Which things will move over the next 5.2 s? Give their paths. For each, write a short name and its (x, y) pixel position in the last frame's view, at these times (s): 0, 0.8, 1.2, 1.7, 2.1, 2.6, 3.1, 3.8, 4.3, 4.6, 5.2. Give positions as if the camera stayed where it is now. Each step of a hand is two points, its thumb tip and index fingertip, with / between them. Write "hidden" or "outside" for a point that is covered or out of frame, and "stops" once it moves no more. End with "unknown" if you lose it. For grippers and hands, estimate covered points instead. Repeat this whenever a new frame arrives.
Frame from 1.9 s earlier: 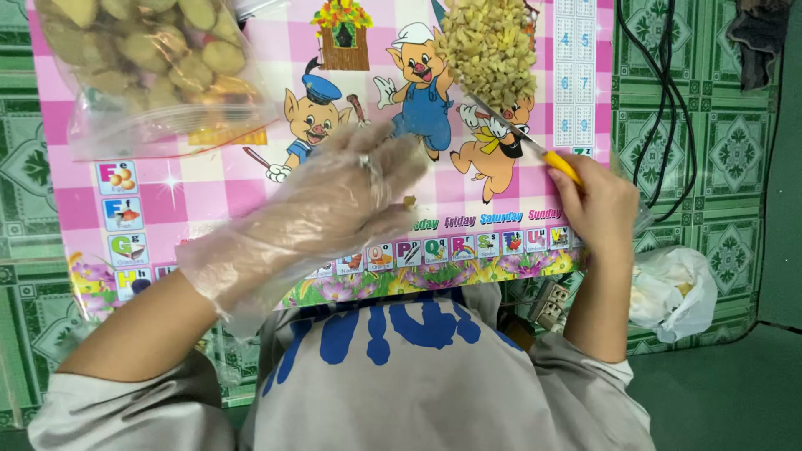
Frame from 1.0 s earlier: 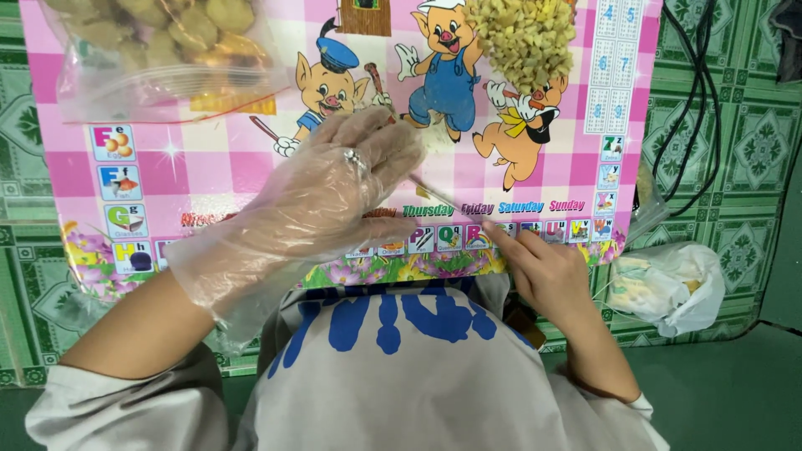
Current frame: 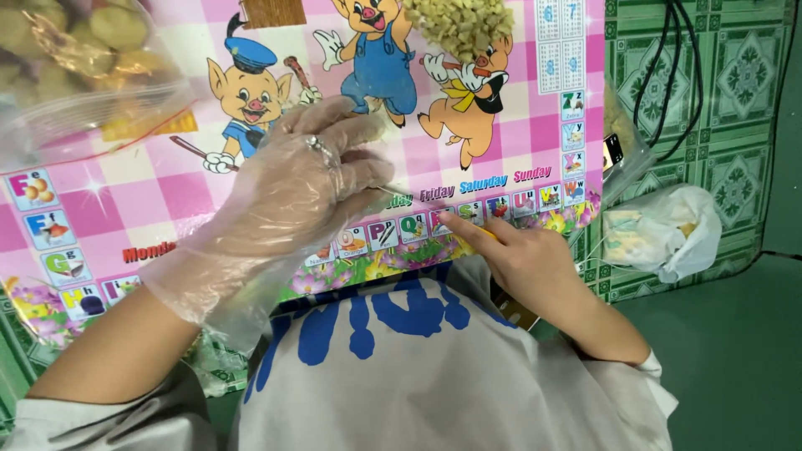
yellow-handled knife: (445, 213) (443, 205) (436, 204) (438, 204) (438, 204) (436, 204) (443, 206) (450, 214) (459, 217) (459, 217) (469, 218)
left hand: (375, 199)/(375, 170) (378, 225)/(379, 147) (378, 224)/(374, 153) (380, 224)/(376, 154) (379, 226)/(376, 152) (383, 207)/(384, 136) (374, 196)/(386, 171) (380, 198)/(387, 176) (395, 213)/(401, 186) (388, 201)/(400, 185) (391, 210)/(397, 194)
right hand: (483, 240)/(448, 208) (490, 228)/(453, 203) (481, 227)/(441, 202) (471, 222)/(439, 197) (470, 221)/(434, 198) (463, 224)/(429, 196) (472, 226)/(437, 198) (484, 239)/(445, 206) (489, 233)/(454, 207) (489, 234)/(453, 207) (509, 237)/(466, 209)

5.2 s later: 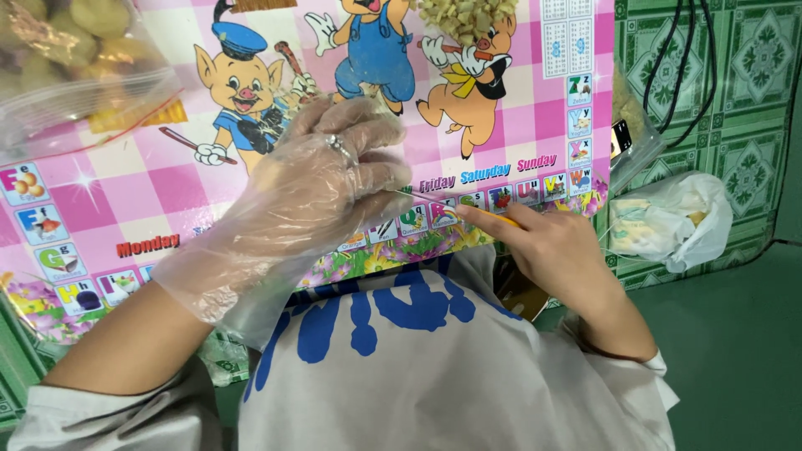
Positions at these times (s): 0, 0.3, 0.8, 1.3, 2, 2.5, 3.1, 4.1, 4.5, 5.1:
yellow-handled knife: (469, 210) (469, 209) (476, 210) (490, 188) (509, 180) (479, 211) (480, 200) (461, 192) (448, 191) (449, 192)
left hand: (384, 204)/(390, 187) (392, 202)/(391, 181) (386, 210)/(393, 172) (391, 213)/(400, 162) (383, 210)/(389, 153) (366, 231)/(358, 188) (360, 232)/(357, 165) (358, 224)/(358, 130) (359, 228)/(358, 143) (363, 226)/(365, 141)
right hand: (510, 229)/(465, 201) (514, 231)/(467, 201) (535, 242)/(492, 206) (531, 208)/(501, 189) (568, 208)/(524, 187) (531, 224)/(498, 208) (525, 209)/(497, 200) (505, 205)/(475, 185) (485, 207)/(469, 172) (483, 214)/(499, 189)

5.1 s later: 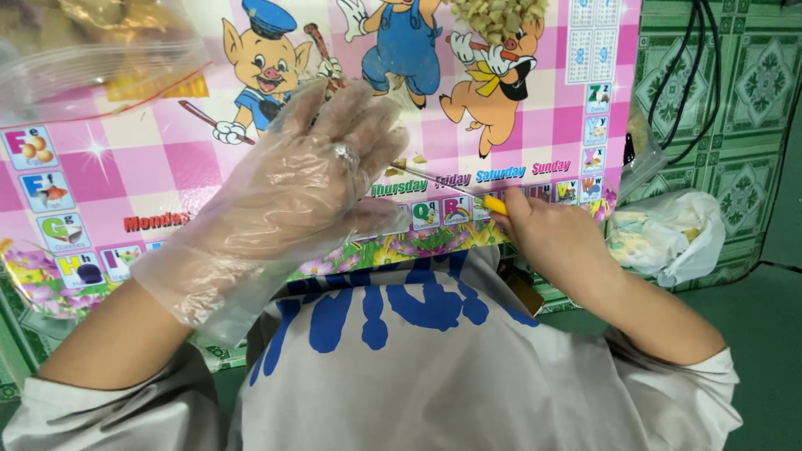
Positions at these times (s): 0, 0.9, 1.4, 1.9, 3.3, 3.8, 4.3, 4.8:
yellow-handled knife: (466, 190) (462, 209) (472, 210) (484, 198) (468, 198) (466, 199) (471, 203) (488, 184)
small ginger sliver: (401, 165) hidden hidden (422, 163) hidden hidden hidden hidden
left hand: (386, 218)/(398, 131) (402, 182)/(417, 156) (414, 193)/(418, 147) (413, 199)/(421, 132) (415, 195)/(433, 130) (463, 195)/(489, 98) (503, 184)/(522, 85) (506, 125)/(500, 89)
right hand: (499, 214)/(518, 191) (491, 233)/(508, 218) (505, 235)/(519, 215) (511, 218)/(539, 218) (494, 220)/(512, 212) (491, 222)/(507, 205) (492, 219)/(511, 211) (511, 204)/(519, 199)

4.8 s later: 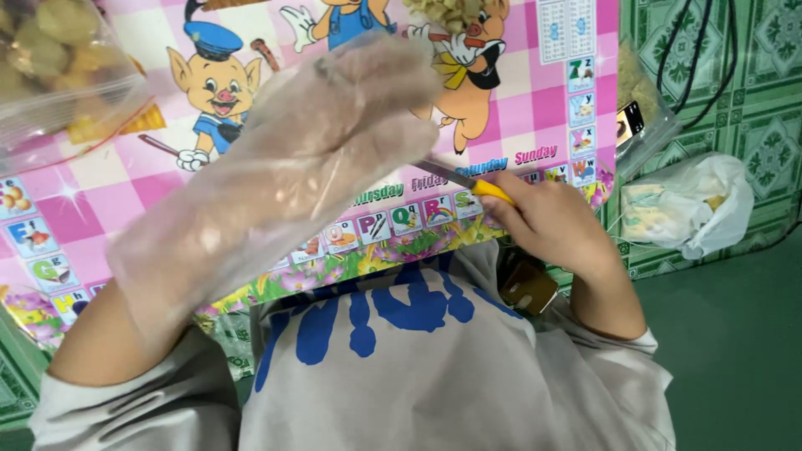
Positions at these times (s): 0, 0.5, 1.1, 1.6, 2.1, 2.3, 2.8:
yellow-handled knife: (464, 180) (455, 181) (462, 181) (479, 170) (464, 150) (500, 91) (508, 89)
left hand: (420, 137)/(427, 95) (368, 172)/(363, 115) (359, 222)/(359, 141) (341, 204)/(350, 128) (318, 110)/(331, 83) (278, 87)/(312, 69) (287, 99)/(314, 75)
right hand: (489, 200)/(498, 193) (486, 191)/(496, 180) (497, 187)/(508, 174) (510, 188)/(521, 172) (490, 168)/(500, 147) (536, 126)/(550, 127) (535, 106)/(546, 83)

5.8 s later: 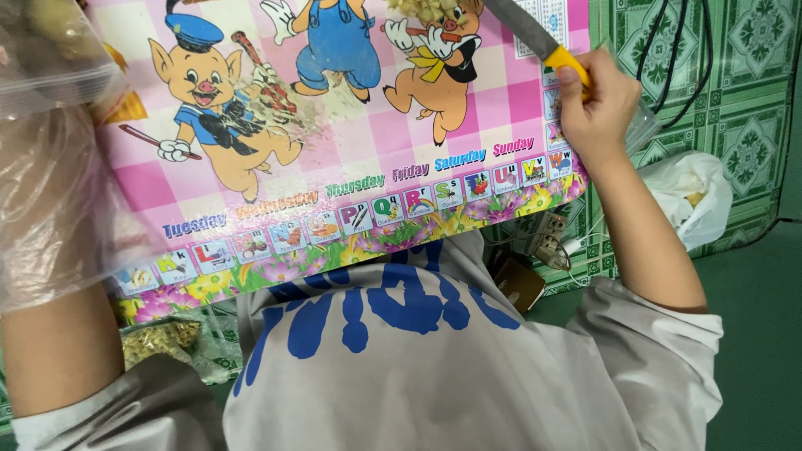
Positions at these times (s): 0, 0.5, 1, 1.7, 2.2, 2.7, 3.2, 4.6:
yellow-handled knife: (541, 43) (541, 42) (544, 41) (534, 37) (463, 119) (406, 170) (413, 179) (418, 189)
peeled ginger chunk: hidden hidden hidden hidden (277, 146) (280, 167) (285, 171) (326, 155)
right hand: (563, 64)/(567, 74) (562, 66)/(566, 76) (568, 65)/(573, 71) (559, 62)/(572, 68) (502, 147)/(512, 129) (447, 206)/(444, 185) (455, 214)/(454, 194) (453, 227)/(454, 209)

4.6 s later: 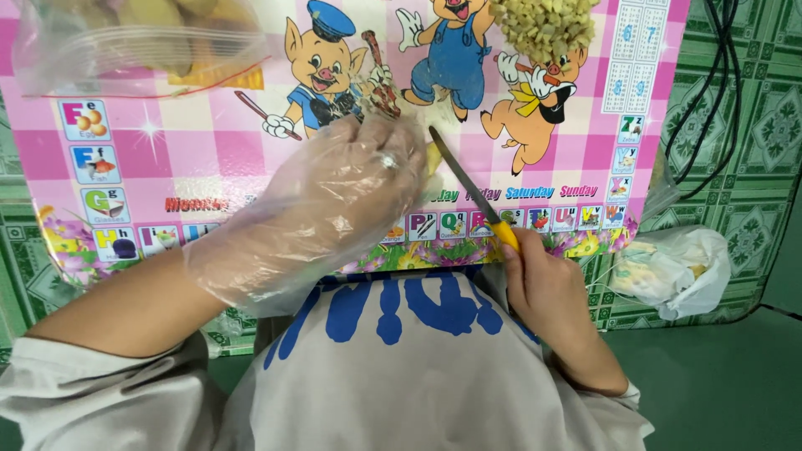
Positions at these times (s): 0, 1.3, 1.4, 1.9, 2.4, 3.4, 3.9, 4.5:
yellow-handled knife: (484, 207) (478, 200) (461, 175) (499, 183) (489, 180) (492, 180) (544, 208) (544, 190)
peeled ginger chunk: (429, 158) (434, 150) (437, 150) (427, 159) (415, 127) hidden hidden hidden
left hand: (404, 182)/(405, 136) (391, 172)/(414, 128) (389, 174)/(414, 135) (419, 185)/(408, 143) (410, 144)/(391, 128) (457, 161)/(481, 95) (450, 164)/(480, 119) (466, 167)/(435, 116)
right hand: (511, 248)/(514, 232) (495, 237)/(508, 227) (481, 221)/(497, 209) (523, 230)/(525, 214) (517, 217)/(526, 204) (513, 213)/(530, 195) (578, 247)/(594, 248) (574, 235)/(579, 221)

